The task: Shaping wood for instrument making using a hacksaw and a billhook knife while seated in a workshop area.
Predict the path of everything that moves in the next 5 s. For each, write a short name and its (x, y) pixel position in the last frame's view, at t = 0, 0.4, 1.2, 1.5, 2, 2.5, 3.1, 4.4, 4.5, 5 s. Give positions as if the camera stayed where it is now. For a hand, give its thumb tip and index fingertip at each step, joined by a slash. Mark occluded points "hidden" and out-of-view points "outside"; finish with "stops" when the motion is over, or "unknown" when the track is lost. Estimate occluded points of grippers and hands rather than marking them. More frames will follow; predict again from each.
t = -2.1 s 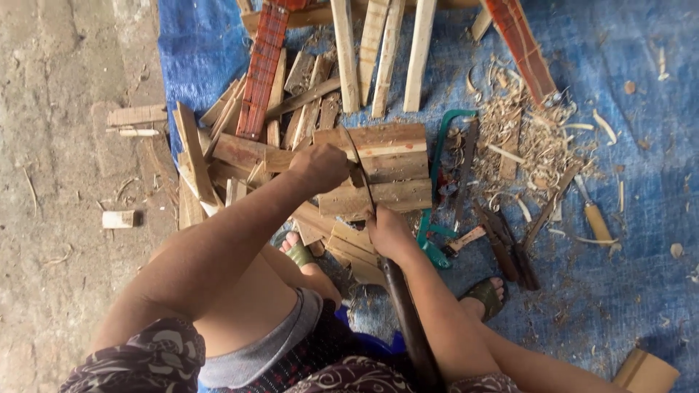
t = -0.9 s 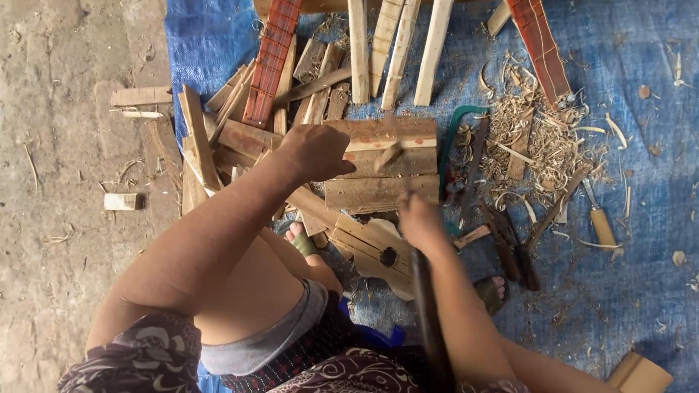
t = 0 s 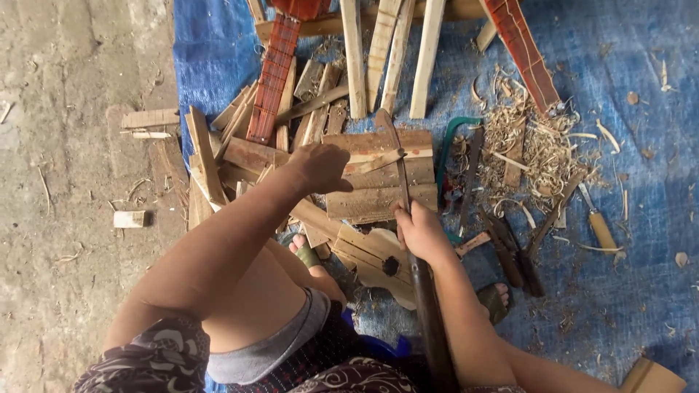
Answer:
billhook knife with long dark handle: (415, 246) (419, 246) (414, 251) (415, 250) (418, 244) (411, 245) (408, 244) (452, 262) (453, 263) (418, 256)
tapered piece of wood: (377, 163) (394, 157) (390, 152) (392, 155) (384, 160) (383, 166) (382, 181) (391, 205) (393, 201) (366, 168)
left hand: (355, 192)/(346, 165) (370, 171)/(380, 156) (360, 175)/(374, 171) (364, 176)/(379, 163) (367, 184)/(357, 168) (353, 190)/(346, 179) (357, 188)/(346, 178) (394, 241)/(397, 237) (388, 215)/(389, 209) (379, 158)/(367, 154)
right hand: (399, 212)/(392, 214) (401, 222)/(389, 221) (398, 226)/(386, 224) (399, 224)/(387, 222) (400, 219)/(394, 218) (397, 202)/(395, 209) (393, 201)/(395, 211) (430, 212)/(428, 203) (434, 210)/(430, 208) (409, 212)/(421, 207)

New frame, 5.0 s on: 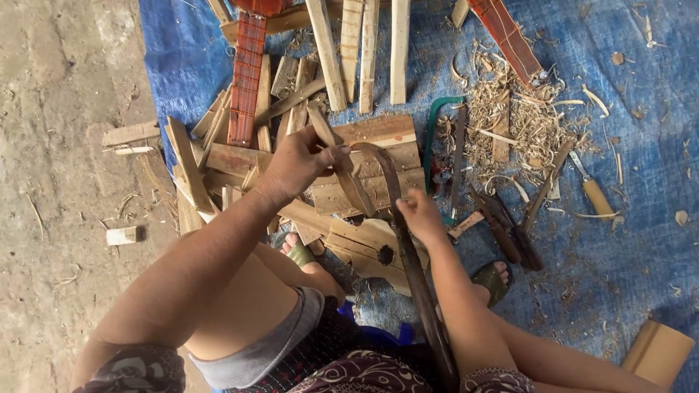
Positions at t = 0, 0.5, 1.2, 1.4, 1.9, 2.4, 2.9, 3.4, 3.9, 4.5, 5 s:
billhook knife with long dark handle: (404, 242) (407, 254) (407, 254) (404, 246) (403, 241) (387, 254) (389, 244) (383, 248) (394, 239) (410, 225) (398, 216)
tapered piece of wood: (340, 159) (362, 187) (357, 172) (348, 158) (344, 157) (341, 163) (340, 163) (338, 154) (353, 162) (386, 128) (377, 127)
left hand: (351, 148)/(340, 145) (373, 176)/(361, 174) (357, 154)/(352, 158) (346, 142)/(339, 150) (349, 157)/(347, 151) (338, 171)/(335, 163) (337, 169)/(330, 166) (341, 171)/(333, 167) (345, 169)/(336, 169) (343, 177)/(332, 153) (337, 191)/(329, 171)
right hand: (396, 199)/(408, 193) (374, 207)/(383, 196) (473, 166)/(466, 166) (399, 193)/(403, 198) (383, 206)/(378, 208) (366, 218)/(367, 217) (366, 216)/(364, 213) (363, 212)/(354, 222) (375, 210)/(370, 207) (396, 194)/(391, 190) (398, 189)/(391, 189)

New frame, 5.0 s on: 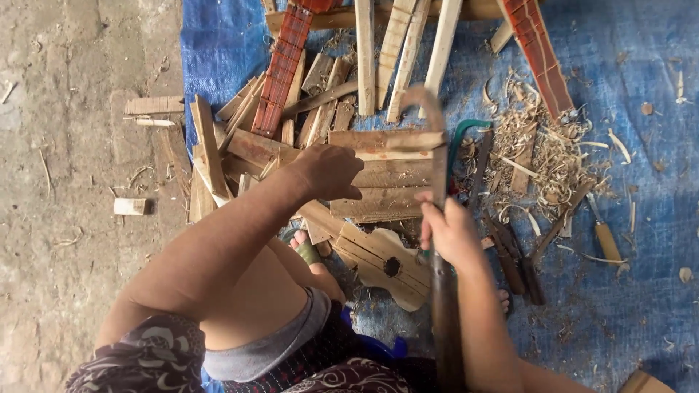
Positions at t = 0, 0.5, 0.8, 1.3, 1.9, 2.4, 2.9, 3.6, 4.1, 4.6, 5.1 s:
billhook knife with long dark handle: (440, 240) (432, 243) (414, 255) (454, 216) (482, 183) (416, 228) (413, 241) (429, 246) (426, 259) (492, 255) (437, 262)
tapered piece of wood: (413, 141) (398, 147) (391, 165) (433, 89) (469, 63) (395, 137) (410, 169) (430, 143) (433, 207) (386, 166) (378, 218)
left hand: (360, 197)/(354, 176) (356, 196)/(349, 174) (357, 194)/(350, 176) (360, 196)/(350, 174) (358, 198)/(350, 177) (351, 183)/(342, 160) (383, 173)/(381, 156) (391, 200)/(391, 199) (380, 246)/(382, 249) (403, 206)/(410, 182) (405, 196)/(421, 190)
right hand: (425, 207)/(416, 204) (415, 208)/(408, 212) (397, 210)/(394, 224) (431, 157)/(426, 185) (461, 147)/(446, 156) (392, 187)/(393, 217) (393, 221)/(388, 186) (403, 225)/(408, 224) (386, 222)/(378, 239) (464, 208)/(480, 236) (416, 224)/(407, 213)

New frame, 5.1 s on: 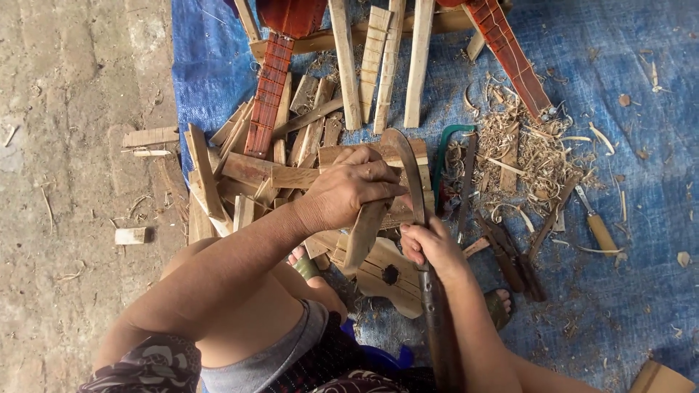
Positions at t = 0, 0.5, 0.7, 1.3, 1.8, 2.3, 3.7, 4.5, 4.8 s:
billhook knife with long dark handle: (426, 262) (430, 255) (424, 259) (405, 273) (397, 253) (412, 236) (419, 238) (425, 235) (426, 232)
tapered piece of wood: (366, 224) (359, 159) (362, 166) (362, 191) (363, 180) (359, 176) (392, 138) (404, 128) (405, 127)
left hand: (391, 201)/(404, 194) (379, 167)/(382, 152) (375, 175)/(374, 162) (350, 192)/(346, 189) (349, 182)/(343, 181) (349, 171)/(339, 175) (343, 200)/(341, 178) stops
right hand: (405, 228)/(397, 218) (409, 230)/(402, 200) (403, 232)/(396, 204) (387, 230)/(383, 230) (371, 204)/(381, 222) (388, 190)/(386, 209) (406, 190)/(402, 187) (412, 183)/(410, 180) (412, 181)/(412, 179)

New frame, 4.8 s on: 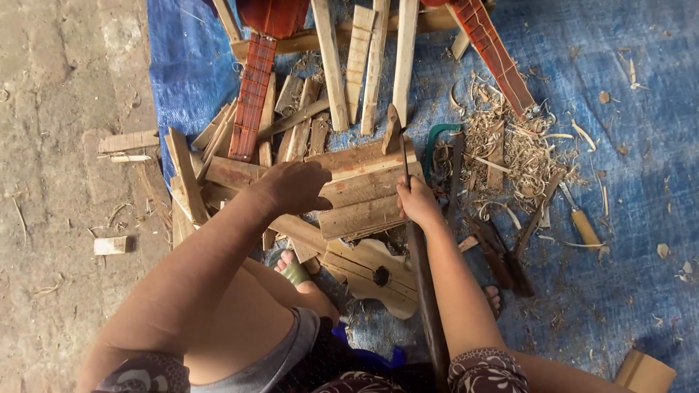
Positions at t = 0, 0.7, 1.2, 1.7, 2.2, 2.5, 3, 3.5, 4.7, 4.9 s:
billhook knife with long dark handle: (415, 235) (411, 225) (411, 226) (394, 245) (404, 257) (402, 271) (408, 274) (471, 257) (451, 262) (431, 280)
tapered piece of wood: (391, 130) (384, 115) (386, 116) (354, 148) (395, 188) (399, 206) (391, 175) (325, 134) (363, 188) (361, 207)
left hand: (331, 208)/(325, 186) (328, 204)/(321, 183) (327, 207)/(323, 184) (328, 198)/(322, 176) (356, 187)/(369, 176) (345, 207)/(369, 196) (340, 234)/(356, 231) (366, 206)/(384, 188) (371, 221)/(381, 197) (370, 231)/(369, 210)
right hand: (399, 184)/(399, 182) (398, 185)/(396, 188) (392, 184)/(389, 202) (377, 203)/(373, 210) (366, 199)/(371, 225) (374, 229)/(385, 249) (382, 243)/(374, 237) (459, 213)/(457, 234) (458, 201)/(425, 190) (420, 251)/(414, 202)

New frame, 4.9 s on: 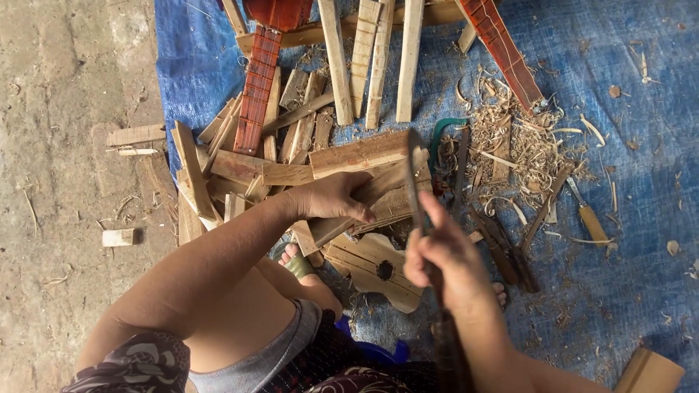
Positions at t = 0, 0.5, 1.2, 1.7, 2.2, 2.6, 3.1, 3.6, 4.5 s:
billhook knife with long dark handle: (435, 267) (386, 271) (461, 261) (427, 285) (449, 299) (550, 176) (410, 187) (429, 137) (416, 186)
tapered piece of wood: (366, 196) (325, 237) (371, 203) (351, 177) (371, 145) (376, 145) (376, 144) (381, 142) (381, 137)
left hand: (375, 220)/(373, 200) (362, 251)/(363, 229) (367, 218)/(360, 208) (346, 166)/(342, 158) (361, 138)/(353, 142) (366, 139)/(357, 147) (367, 141)/(356, 145) (372, 139)/(360, 143) (376, 140)/(364, 144)
right hand: (423, 238)/(418, 190) (370, 261)/(378, 210) (463, 218)/(431, 192) (406, 227)/(407, 229) (449, 369)/(451, 352) (550, 231)/(577, 200) (433, 240)/(442, 223) (448, 223)/(460, 215) (436, 239)/(450, 225)

